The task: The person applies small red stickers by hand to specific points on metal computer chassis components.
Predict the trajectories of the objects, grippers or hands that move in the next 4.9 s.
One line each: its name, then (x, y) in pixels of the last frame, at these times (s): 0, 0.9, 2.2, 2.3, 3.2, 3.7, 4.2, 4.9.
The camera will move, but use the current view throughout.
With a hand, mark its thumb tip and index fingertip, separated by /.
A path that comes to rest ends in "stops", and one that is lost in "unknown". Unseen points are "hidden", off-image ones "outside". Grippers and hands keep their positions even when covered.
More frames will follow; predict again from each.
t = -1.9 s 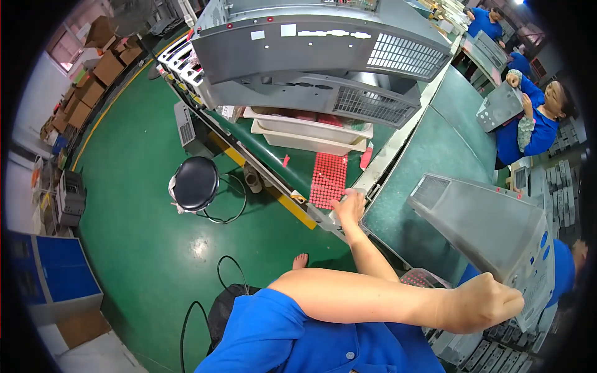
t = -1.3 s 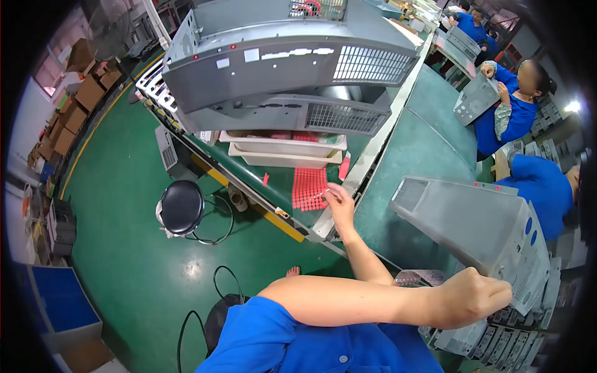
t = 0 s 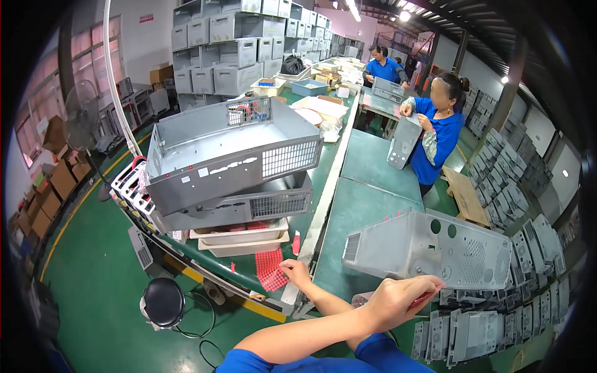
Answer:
gray metal computer chassis: (427, 249) (452, 241) (449, 251) (449, 251) (448, 248) (451, 246) (458, 247) (436, 234)
clear sheet of red dot stickers: (422, 298) (384, 310) (382, 321) (382, 321) (383, 319) (386, 315) (394, 314) (407, 275)
left hand: (432, 292)/(428, 290) (413, 282)/(414, 281) (410, 293)/(413, 291) (410, 293)/(413, 291) (411, 291)/(415, 290) (408, 288)/(410, 286) (410, 283)/(408, 284) (396, 255)/(390, 254)
right hand: (280, 268)/(279, 264) (435, 262)/(439, 255) (415, 264)/(416, 260) (415, 264)/(416, 260) (417, 262)/(417, 252) (420, 273)/(412, 258) (424, 278)/(419, 257) (464, 232)/(464, 222)

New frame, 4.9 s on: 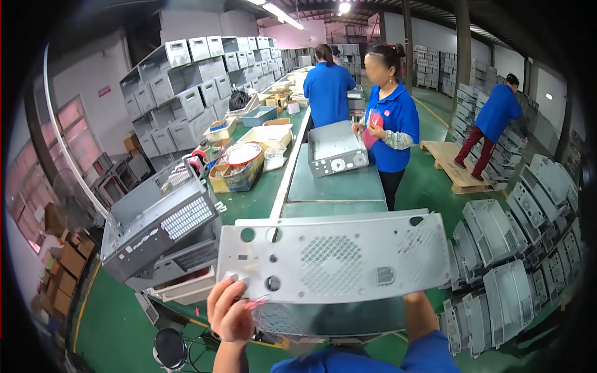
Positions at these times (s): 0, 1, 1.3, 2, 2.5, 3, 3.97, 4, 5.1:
gray metal computer chassis: (334, 261) (346, 229) (346, 240) (340, 298) (340, 287) (327, 301) (286, 284) (287, 284) (321, 293)
gray metal computer chassis: (157, 216) (157, 216) (157, 216) (157, 216) (157, 216) (157, 216) (148, 178) (149, 174) (339, 186)
clear sheet of red dot stickers: (275, 319) (262, 350) (260, 339) (281, 339) (283, 317) (283, 328) (293, 296) (294, 295) (285, 303)
left hand: (256, 300)/(241, 301) (231, 339)/(230, 338) (251, 334)/(251, 333) (288, 324)/(281, 319) (286, 310)/(278, 308) (287, 317)/(283, 312) (294, 293)/(289, 286) (294, 291)/(287, 286) (283, 304)/(279, 299)
right hand: (403, 236)/(403, 223) (349, 213)/(357, 226) (349, 226)/(360, 241) (355, 250)/(375, 270) (348, 243)/(365, 258) (221, 223)/(225, 212) (145, 128)/(166, 129) (149, 118)/(169, 119) (353, 152)/(362, 165)

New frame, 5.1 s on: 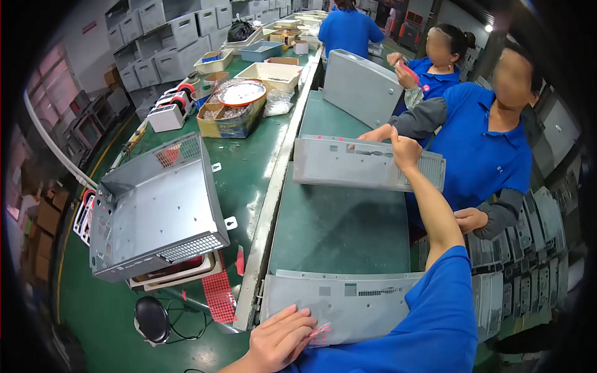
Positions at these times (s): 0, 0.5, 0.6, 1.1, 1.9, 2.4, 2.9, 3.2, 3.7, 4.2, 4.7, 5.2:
gray metal computer chassis: (345, 306) (352, 306) (351, 302) (336, 296) (366, 328) stops
gray metal computer chassis: (366, 163) (366, 188) (358, 191) (330, 360) stops
clear sheet of red dot stickers: (317, 333) (321, 335) (320, 333) (328, 332) (306, 371) outside outside outside outside outside outside outside
left hand: (313, 332)/(311, 330) (313, 333)/(311, 328) (312, 332)/(310, 327) (324, 329)/(319, 322) (313, 350)/(309, 350) outside/(300, 371) outside/(299, 372) outside/(303, 372) outside outside outside outside
right hand: (392, 129)/(395, 144) (393, 169)/(398, 181) (387, 179)/(391, 190) (228, 212)/(237, 202) (344, 366)/(343, 360) outside/(315, 370) outside outside outside outside (346, 371)/outside (346, 348)/(345, 347)

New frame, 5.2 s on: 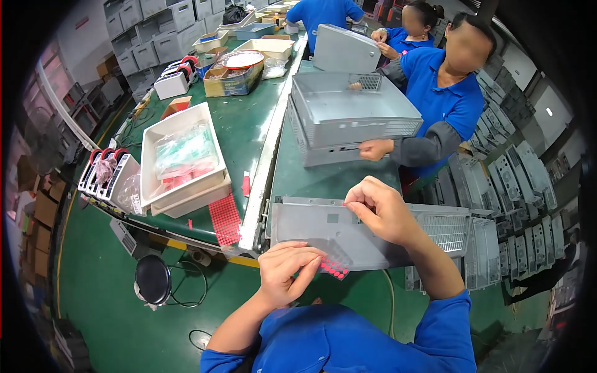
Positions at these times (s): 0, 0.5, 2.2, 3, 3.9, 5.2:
clear sheet of red dot stickers: (332, 262) (332, 261) hidden (320, 249) (314, 266) (332, 249)
right hand: (354, 204)/(353, 204) (354, 202)/(353, 201) (346, 199)/(345, 200) (323, 233)/(317, 226) (321, 239)/(320, 231) (318, 190)/(319, 189)

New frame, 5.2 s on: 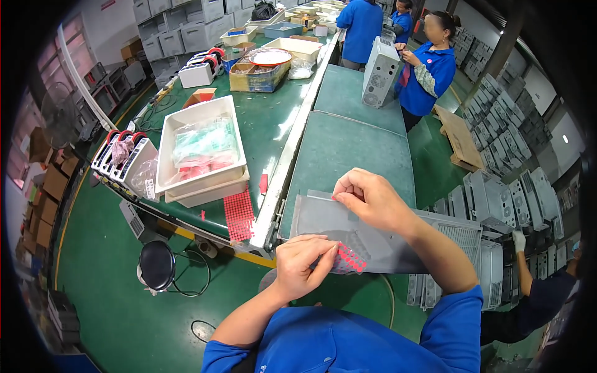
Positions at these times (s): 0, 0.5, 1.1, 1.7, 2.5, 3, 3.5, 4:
gray metal computer chassis: (382, 235) (382, 235) (382, 235) (382, 235) (372, 220) (380, 126) (353, 137) (344, 135)
clear sheet of red dot stickers: (348, 256) (349, 256) (350, 254) (347, 254) (366, 248) (353, 216) (311, 248) (264, 308)
small red dot sticker: (363, 204) (363, 204) (363, 204) (363, 204) (401, 191) hidden hidden hidden
left hand: (333, 249)/(335, 245) (333, 248)/(335, 244) (335, 245)/(336, 243) (330, 244)/(331, 243) (360, 241)/(361, 232) (342, 215)/(343, 209) (303, 244)/(304, 243) (260, 307)/(260, 306)
right hand: (340, 197)/(341, 195) (340, 196)/(341, 194) (341, 193)/(338, 193) (331, 195)/(336, 194) (432, 187)/(443, 201) (413, 94)/(427, 112) (375, 153)/(378, 161) (351, 177)/(349, 173)

